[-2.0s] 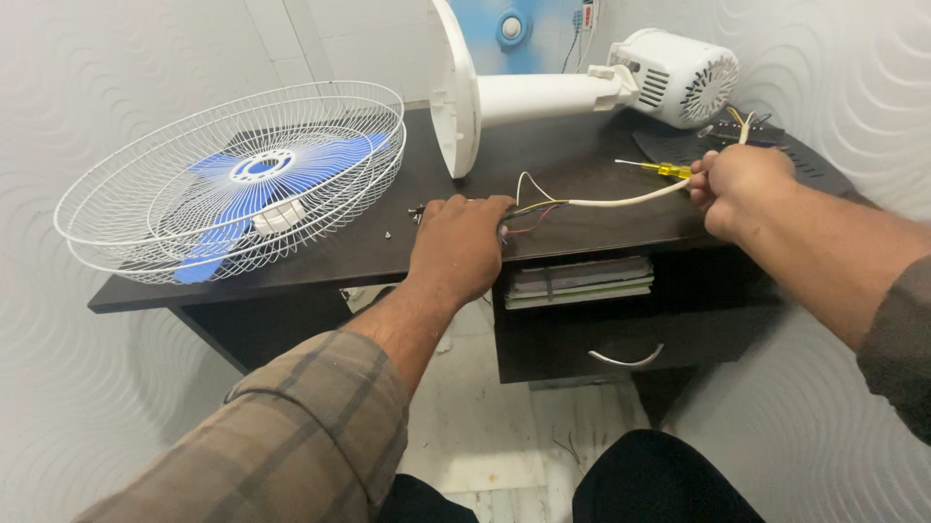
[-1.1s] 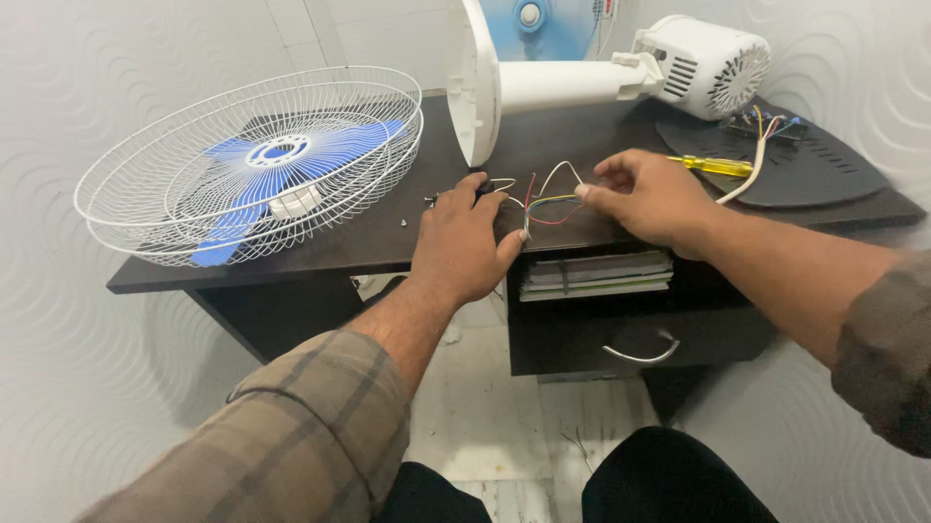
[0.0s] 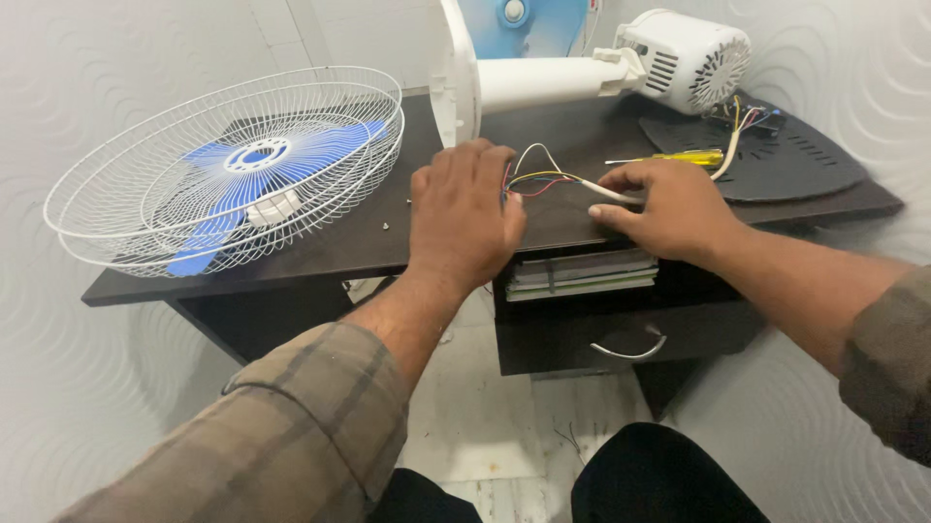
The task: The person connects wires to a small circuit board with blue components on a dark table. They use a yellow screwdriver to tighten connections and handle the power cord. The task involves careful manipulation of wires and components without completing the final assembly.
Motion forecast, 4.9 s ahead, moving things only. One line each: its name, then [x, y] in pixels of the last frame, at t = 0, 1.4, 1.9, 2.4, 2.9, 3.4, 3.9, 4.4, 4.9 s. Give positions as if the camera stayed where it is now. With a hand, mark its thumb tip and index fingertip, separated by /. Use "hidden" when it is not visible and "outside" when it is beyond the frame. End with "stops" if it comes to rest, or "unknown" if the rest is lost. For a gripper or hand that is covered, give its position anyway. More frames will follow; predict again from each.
white cable with wires and circuit board: [626, 199] [662, 186] [656, 165] [646, 172] [645, 208] [599, 224] [663, 189] [658, 188] [657, 183]
left hand: [515, 200]/[508, 156] [551, 206]/[578, 202] [542, 176]/[574, 181] [525, 199]/[552, 201] [526, 221]/[559, 179] [524, 229]/[513, 207] [535, 206]/[536, 212] [541, 215]/[536, 219] [540, 214]/[537, 222]
right hand: [594, 212]/[605, 188] [740, 125]/[737, 137] [746, 117]/[744, 122] [743, 123]/[740, 127] [738, 130]/[740, 133] [564, 238]/[571, 215] [556, 224]/[560, 213] stops

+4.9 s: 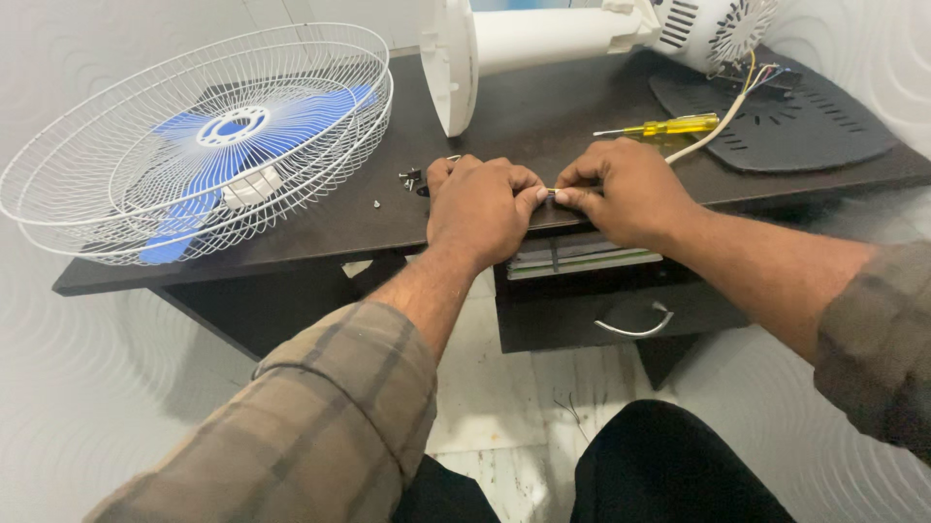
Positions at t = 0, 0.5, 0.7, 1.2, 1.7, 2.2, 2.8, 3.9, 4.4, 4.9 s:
white cable with wires and circuit board: [676, 155] [635, 186] [648, 183] [658, 187] [700, 181] [728, 185] [718, 225] [705, 242] stops
left hand: [545, 192]/[541, 201] [544, 194]/[540, 200] [542, 195]/[540, 202] [548, 198]/[548, 200] [600, 227]/[605, 210] [627, 210]/[609, 188] [592, 223]/[583, 196] [593, 278]/[593, 220] [560, 195]/[563, 152] [543, 191]/[552, 189]
right hand: [557, 199]/[561, 191] [666, 114]/[698, 93] [725, 100]/[739, 106] [728, 102]/[738, 104] outside [696, 4]/[698, 24] [602, 120]/[594, 120] [578, 181]/[577, 174] [575, 187]/[576, 183] [571, 189]/[571, 200]

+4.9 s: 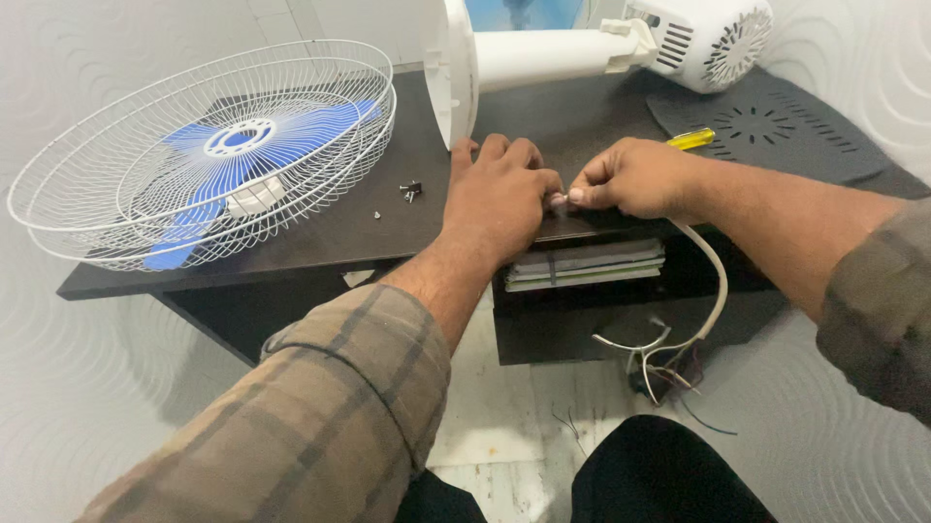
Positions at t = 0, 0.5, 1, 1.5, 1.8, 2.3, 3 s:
white cable with wires and circuit board: [704, 247] [697, 249] [625, 231] [645, 215] [598, 168] [600, 159] [605, 160]
left hand: [542, 200]/[551, 198] [538, 200]/[541, 202] [522, 195]/[524, 194] [509, 195]/[516, 202] [474, 177]/[478, 179] [477, 181]/[477, 184] [482, 182]/[476, 181]
right hand: [569, 199]/[569, 210] [567, 198]/[580, 222] [595, 208]/[587, 220] [597, 195]/[598, 217] [606, 194]/[605, 207] [614, 164]/[617, 181] [617, 166]/[624, 184]

